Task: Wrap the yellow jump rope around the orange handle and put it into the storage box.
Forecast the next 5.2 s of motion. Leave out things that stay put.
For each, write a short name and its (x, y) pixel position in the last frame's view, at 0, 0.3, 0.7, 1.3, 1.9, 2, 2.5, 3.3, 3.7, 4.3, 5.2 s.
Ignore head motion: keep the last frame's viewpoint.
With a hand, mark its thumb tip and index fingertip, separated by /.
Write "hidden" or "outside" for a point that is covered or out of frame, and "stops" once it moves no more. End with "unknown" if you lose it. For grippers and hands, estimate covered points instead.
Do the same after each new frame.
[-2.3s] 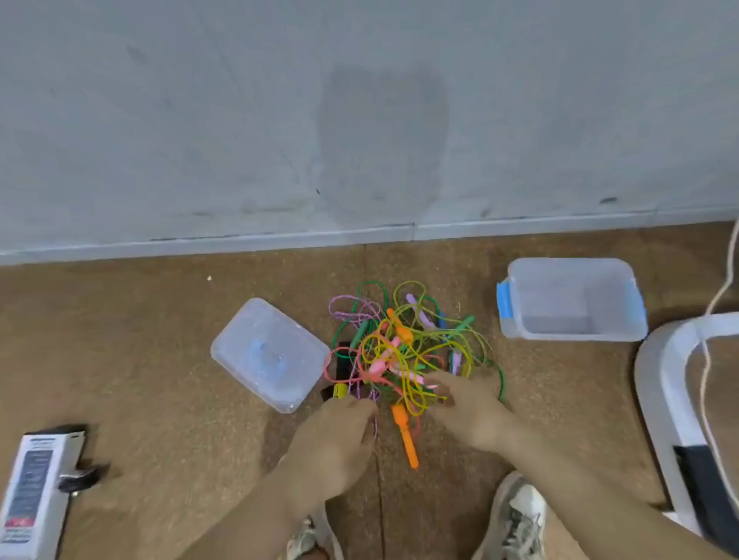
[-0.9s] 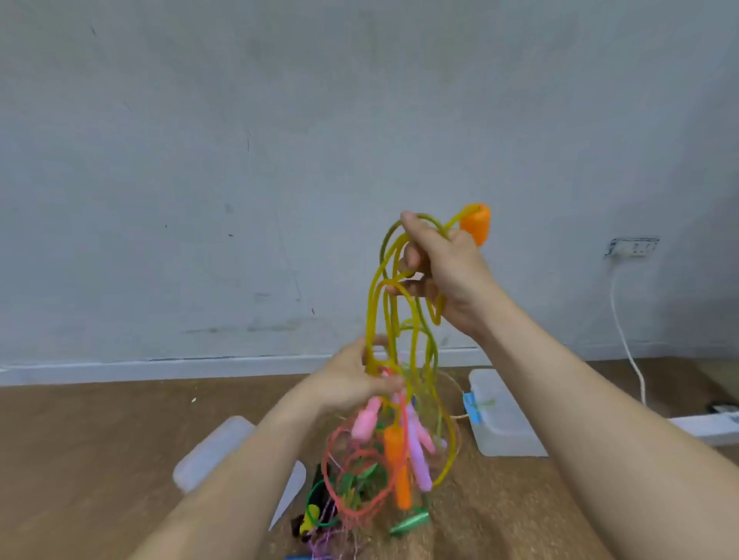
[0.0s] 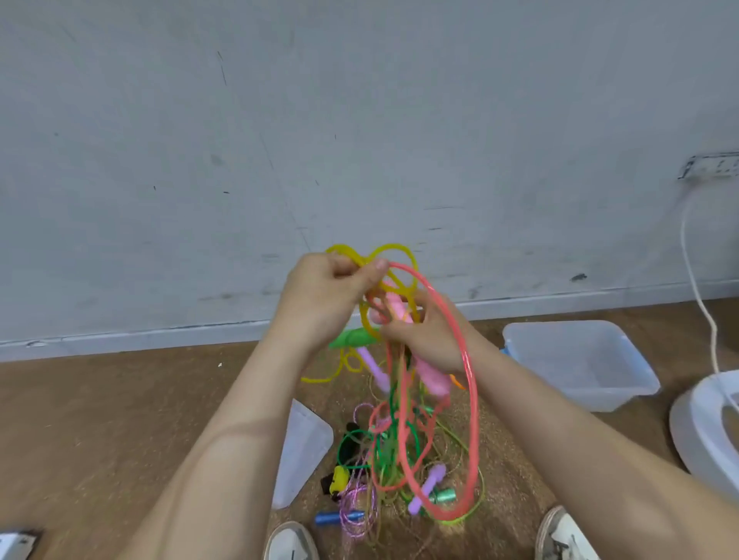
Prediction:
yellow jump rope with orange handles: (360, 271) (329, 292) (351, 283) (351, 300) (305, 296) (285, 299) (320, 248) (347, 299) (342, 291) (367, 363) (388, 336)
coral jump rope with pink handles: (430, 387) (433, 348) (372, 398) (393, 422) (413, 456) (396, 483) (396, 483) (396, 483) (397, 448) (405, 443) (397, 424)
green jump rope with bright green handles: (383, 398) (394, 364) (380, 461) (380, 461) (380, 461) (380, 461) (380, 461) (380, 461) (380, 456) (389, 430) (385, 389)
lime jump rope with lilac handles: (416, 445) (427, 482) stops
left hand: (384, 255)/(379, 294) (354, 255)/(322, 288) (342, 260)/(361, 245) (330, 240)/(349, 244) (205, 207)/(223, 203) (179, 205)/(195, 198) (209, 212)/(249, 210) (261, 224)/(281, 232) (174, 203)/(258, 221) (364, 311)/(365, 326) (398, 355)/(389, 350)
right hand: (373, 325)/(376, 307) (396, 291)/(402, 295) (453, 272)/(455, 231) (437, 266)/(437, 273) (432, 379)/(420, 390) (428, 362)/(406, 342) (399, 340)/(404, 351) (400, 387)/(404, 391) (413, 295)/(413, 313) (411, 280)/(415, 295) (400, 273)/(393, 284)

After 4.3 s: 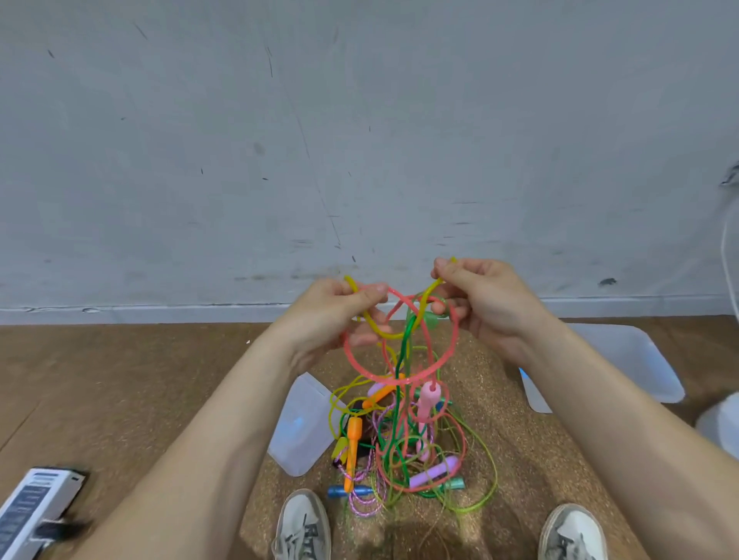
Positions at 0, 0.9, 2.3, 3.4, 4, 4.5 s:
yellow jump rope with orange handles: (387, 337) (407, 312) (438, 258) (388, 253) (379, 305) (392, 295)
coral jump rope with pink handles: (416, 387) (409, 375) (384, 466) stops
green jump rope with bright green handles: (403, 387) (402, 357) (399, 438) (389, 436) (372, 480) (380, 425)
left hand: (387, 285)/(387, 301) (416, 329)/(407, 323) (374, 360)/(363, 369) (418, 274)/(435, 270) (298, 185)/(312, 214) (433, 293)/(435, 284)
right hand: (432, 261)/(435, 275) (422, 253)/(415, 263) (485, 83)/(483, 95) (392, 174)/(386, 207) (374, 386)/(367, 381) (389, 228)/(394, 256)

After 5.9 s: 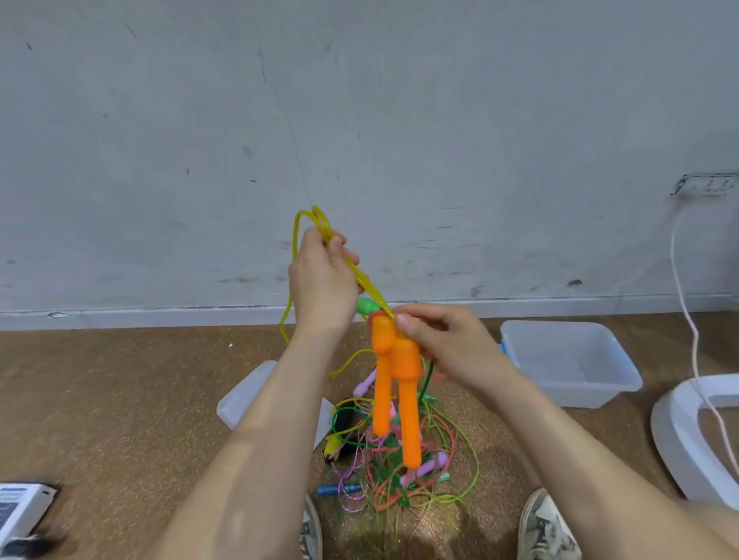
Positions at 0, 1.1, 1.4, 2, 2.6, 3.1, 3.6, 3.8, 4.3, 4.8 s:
yellow jump rope with orange handles: (386, 335) (371, 355) (407, 352) (400, 341) (415, 334) (401, 322) (397, 310) (405, 312) (411, 286) (422, 285)
green jump rope with bright green handles: (413, 416) (456, 477) stops
left hand: (332, 236)/(343, 241) (354, 236)/(361, 240) (410, 269)/(419, 314) (386, 274)/(407, 285) (415, 285)/(397, 282) (409, 263)/(393, 261) (405, 254)/(389, 245) (412, 255)/(413, 249) (365, 214)/(399, 259) (398, 295)/(398, 292)
right hand: (399, 314)/(386, 315) (356, 338)/(356, 338) (397, 283)/(387, 295) (421, 302)/(425, 286) (421, 303)/(405, 278) (381, 350)/(371, 348) (382, 318)/(378, 339) (384, 327)/(391, 355) (393, 308)/(406, 341) (409, 316)/(426, 333)

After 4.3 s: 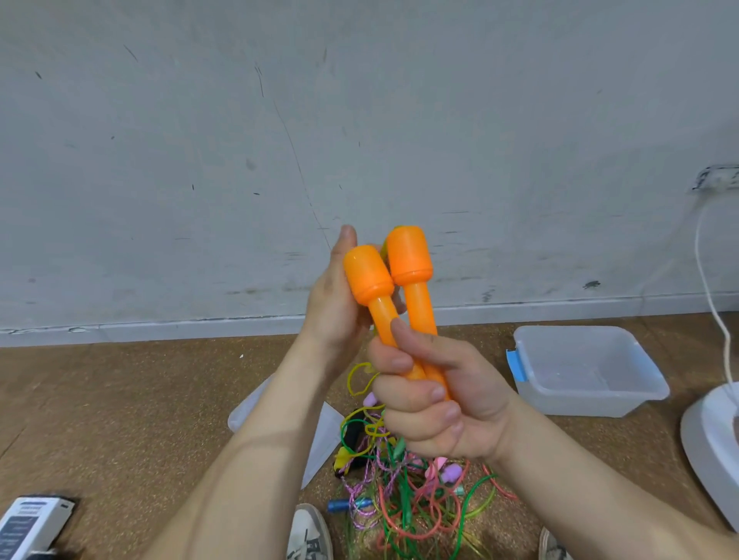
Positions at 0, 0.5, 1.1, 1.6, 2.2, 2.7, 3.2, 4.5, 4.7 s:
yellow jump rope with orange handles: (402, 303) (421, 297) (434, 357) (424, 452) (421, 323) (446, 286) (443, 383) (441, 237) (444, 253)
left hand: (356, 227)/(392, 274) (397, 308)/(397, 305) (432, 368)/(413, 367) (424, 417)/(443, 406) (403, 341)/(404, 349) (417, 322)/(411, 316) (444, 374)/(444, 362) (423, 275)/(430, 300) (423, 280)/(426, 315)
right hand: (380, 329)/(394, 364) (407, 330)/(425, 349) (466, 362)/(462, 353) (458, 490)/(493, 471) (417, 378)/(446, 396) (450, 309)/(472, 328) (462, 393)/(466, 391) (430, 287)/(443, 305) (432, 303)/(454, 304)

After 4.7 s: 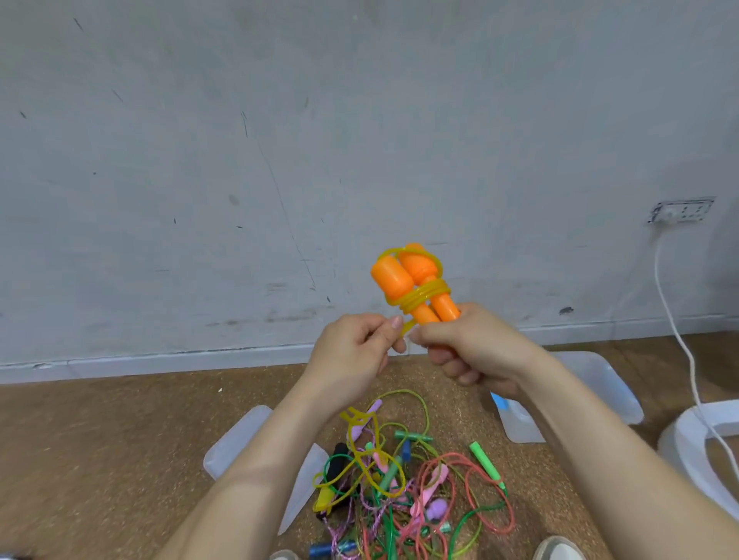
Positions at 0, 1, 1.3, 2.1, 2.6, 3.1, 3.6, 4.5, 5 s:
yellow jump rope with orange handles: (418, 291) (387, 437) (373, 487) (437, 325) (396, 443) (389, 385) (421, 337) (419, 364) (391, 448)
left hand: (399, 317)/(402, 351) (407, 417)/(408, 396) (394, 444)/(400, 441) (409, 381)/(406, 377) (421, 403)/(416, 399) (402, 404)/(413, 396) (413, 378)/(395, 392) (424, 376)/(413, 375) (419, 443)/(390, 410)
right hand: (408, 339)/(428, 340) (386, 473)/(440, 446) (378, 518)/(435, 491) (444, 368)/(471, 365) (423, 467)/(443, 435) (398, 443)/(437, 445) (427, 309)/(448, 382) (408, 414)/(437, 417) (430, 449)/(435, 445)

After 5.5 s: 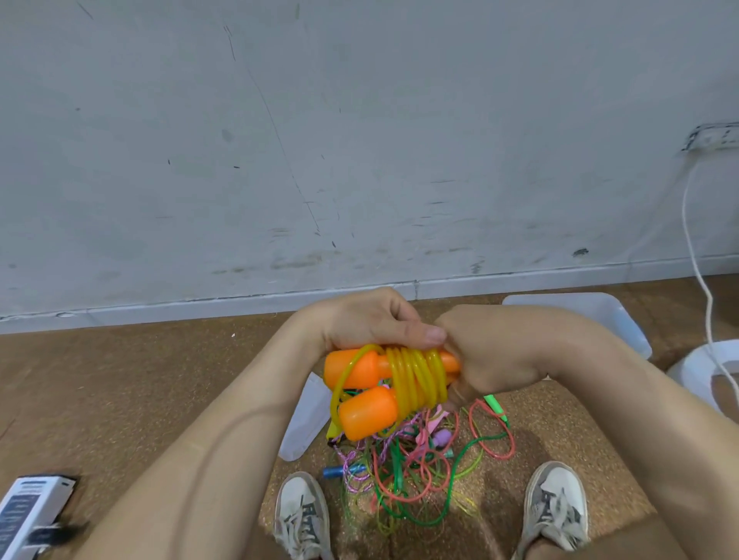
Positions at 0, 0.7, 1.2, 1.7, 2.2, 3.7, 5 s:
yellow jump rope with orange handles: (395, 383) (446, 240) (423, 324) (385, 399) (454, 236) (374, 395) (409, 268)
left hand: (451, 349)/(416, 363) (422, 306)/(411, 311) (425, 325)/(410, 313) (415, 338)/(392, 350) (394, 282)/(395, 318) (392, 384)/(404, 350) (401, 275)/(406, 297)
right hand: (432, 408)/(445, 376) (443, 298)/(463, 292) (432, 338)/(437, 337) (429, 419)/(434, 396) (449, 306)/(482, 294) (426, 366)/(420, 363) (396, 321)/(399, 253)

